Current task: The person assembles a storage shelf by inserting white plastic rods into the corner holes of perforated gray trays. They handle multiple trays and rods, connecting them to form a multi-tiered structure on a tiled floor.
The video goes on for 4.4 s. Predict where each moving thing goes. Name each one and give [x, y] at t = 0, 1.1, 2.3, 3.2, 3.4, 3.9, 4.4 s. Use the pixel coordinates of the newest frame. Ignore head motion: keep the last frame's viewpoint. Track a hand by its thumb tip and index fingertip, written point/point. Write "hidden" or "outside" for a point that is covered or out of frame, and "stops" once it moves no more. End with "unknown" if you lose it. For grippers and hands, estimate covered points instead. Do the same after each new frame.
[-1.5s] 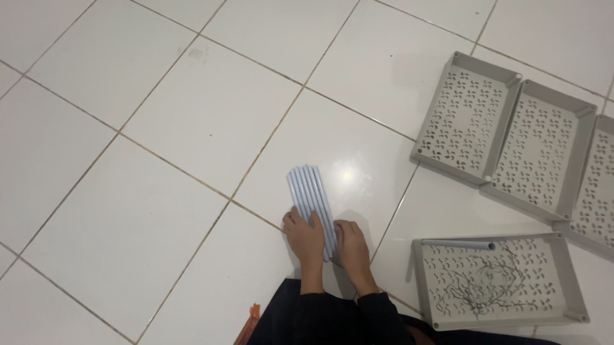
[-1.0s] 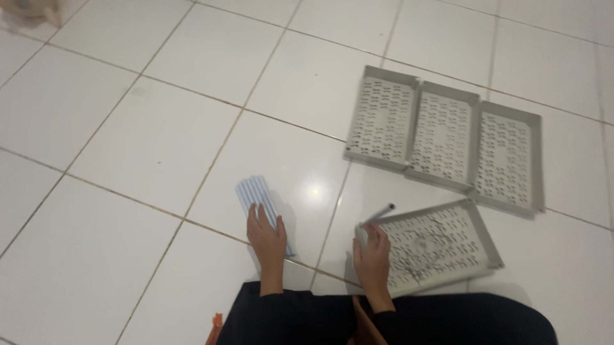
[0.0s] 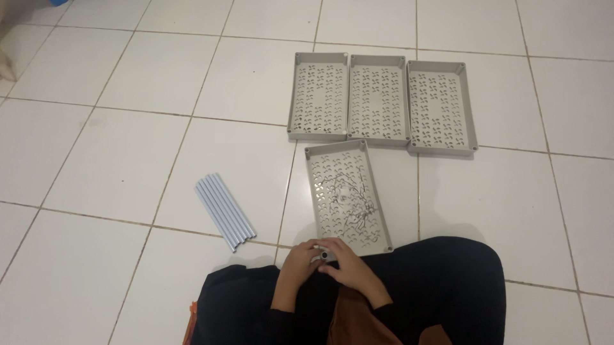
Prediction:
gray perforated tray with black scribbles: [347, 199] [341, 195] [343, 197] [343, 206] [346, 206] [359, 218] [489, 192]
pale blue-white plastic rod: [322, 255] [338, 226] [239, 202] hidden hidden hidden hidden
left hand: [322, 261]/[323, 251] [324, 251]/[323, 235] [220, 209]/[207, 220] [258, 217]/[244, 210] [313, 222]/[298, 213] [332, 244]/[325, 230] [420, 208]/[409, 191]
right hand: [323, 267]/[319, 243] [320, 240]/[325, 228] [244, 213]/[244, 204] [347, 225]/[351, 213] [371, 231]/[375, 205] [404, 239]/[393, 227] [554, 224]/[549, 223]

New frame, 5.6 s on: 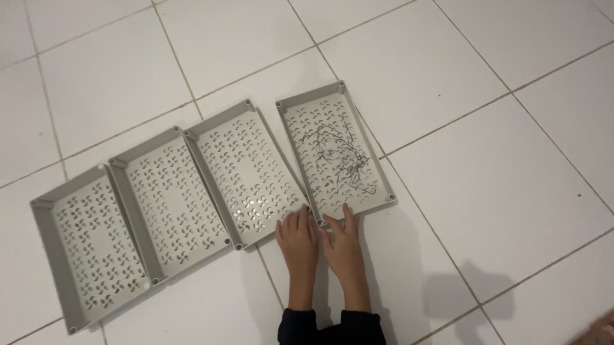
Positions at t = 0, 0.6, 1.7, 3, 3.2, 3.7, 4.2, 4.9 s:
gray perforated tray: [92, 247] [92, 247] [87, 247] [75, 303] [70, 276] [60, 294] stops
gray perforated tray: [172, 204] [172, 204] [172, 204] [166, 235] [167, 234] [191, 341] outside outside
gray perforated tray: [246, 174] [255, 193] [257, 191] [251, 201] stops
left hand: [310, 220]/[302, 205] [314, 244]/[313, 227] [145, 301]/[124, 285] outside/[159, 324] [158, 333]/[149, 304] outside outside outside
right hand: [324, 229]/[325, 215] [324, 228]/[328, 223] [243, 279]/[235, 259] [205, 318]/[193, 294] [196, 315]/[190, 295] outside outside outside

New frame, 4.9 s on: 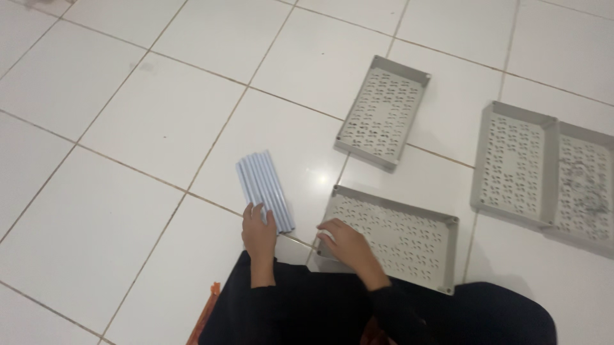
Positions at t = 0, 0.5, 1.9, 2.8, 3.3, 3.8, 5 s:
gray perforated tray: [390, 239] [390, 239] [394, 234] [405, 238] [405, 238] [407, 237] [371, 217]
pale blue-white plastic rod: hidden [277, 183] [336, 246] [349, 262] [351, 259] [351, 259] [432, 302]
left hand: [269, 210]/[259, 203] [268, 197]/[241, 197] [322, 244]/[323, 243] [306, 237]/[305, 228] [296, 215]/[298, 203] [336, 243]/[347, 232] [382, 280]/[376, 282]
right hand: [321, 234]/[321, 227] [285, 203]/[289, 194] [329, 254]/[326, 246] [342, 267]/[355, 268] [296, 254]/[297, 248] [378, 273]/[383, 265] [448, 280]/[422, 259]

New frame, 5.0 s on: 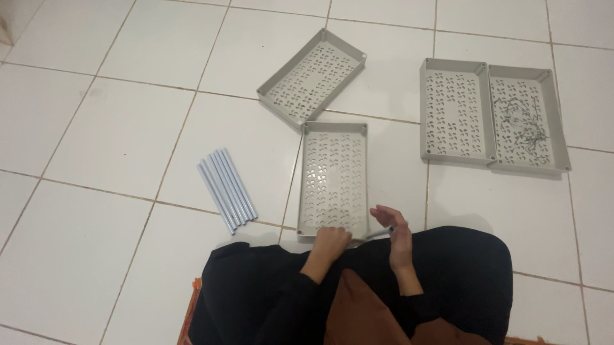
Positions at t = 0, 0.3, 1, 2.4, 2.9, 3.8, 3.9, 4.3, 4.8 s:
gray perforated tray: [334, 181] [335, 176] [339, 174] [333, 173] [332, 173] [334, 174] [333, 171] [330, 173] [328, 169]
pale blue-white plastic rod: [379, 233] [391, 210] stops
pale blue-white plastic rod: hidden hidden [245, 179] [319, 221] [303, 223] [315, 228] [315, 227] [315, 232] [311, 232]
left hand: [351, 236]/[346, 239] [364, 223]/[354, 218] [234, 199]/[214, 203] [314, 240]/[306, 211] [313, 239]/[307, 213] [314, 237]/[304, 203] [314, 237]/[304, 203] [313, 237]/[303, 205] [313, 234]/[310, 226]
right hand: [400, 217]/[379, 206] [406, 230]/[418, 218] [256, 205]/[259, 197] [314, 232]/[312, 224] [308, 235]/[308, 226] [310, 232]/[309, 228] [312, 232]/[310, 229] [320, 235]/[310, 231] [312, 231]/[306, 227]

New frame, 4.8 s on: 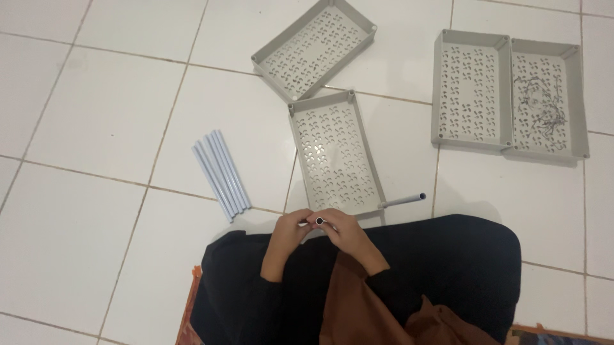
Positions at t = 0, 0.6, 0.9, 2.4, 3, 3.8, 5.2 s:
gray perforated tray: [336, 155] [337, 155] [342, 161] [351, 164] [364, 157] [342, 190] [361, 163]
pale blue-white plastic rod: [317, 221] [312, 222] [315, 222] [371, 238] [434, 201] [443, 96] [443, 96]
left hand: [319, 224]/[315, 215] [319, 222]/[314, 216] [346, 246]/[327, 239] [377, 243]/[374, 227] [353, 214]/[361, 193] [321, 208]/[311, 197] [225, 191]/[204, 189]
right hand: [318, 222]/[312, 216] [319, 223]/[312, 216] [376, 229]/[383, 228] [351, 244]/[354, 222] [413, 204]/[418, 199] [366, 233]/[360, 221] [250, 202]/[253, 193]

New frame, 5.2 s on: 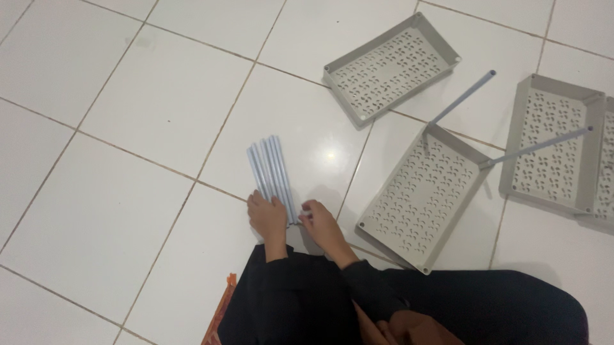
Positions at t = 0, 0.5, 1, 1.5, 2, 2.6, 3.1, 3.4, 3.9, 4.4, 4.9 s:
pale blue-white plastic rod: [286, 178] [284, 179] [395, 200] [400, 208] [360, 233] [368, 236] [379, 230] stops
pale blue-white plastic rod: hidden hidden hidden hidden hidden hidden [285, 182] [285, 182] [280, 172] [306, 188] [366, 218]
left hand: [273, 197]/[253, 190] [274, 197]/[253, 191] [281, 199]/[260, 190] [359, 233]/[356, 213] [354, 233]/[358, 217] [356, 234]/[357, 218] [334, 220]/[327, 204] [272, 192]/[259, 188] [274, 190]/[254, 186] [283, 195]/[272, 192] [290, 200]/[279, 187]
right hand: [300, 215]/[304, 206] [291, 207]/[297, 198] [365, 222]/[371, 212] [371, 223]/[375, 213] [358, 236]/[359, 224] [360, 237]/[359, 226] [365, 245]/[377, 249] [312, 229]/[316, 228] [290, 203]/[293, 190] [302, 216]/[309, 203] [361, 261]/[360, 244]

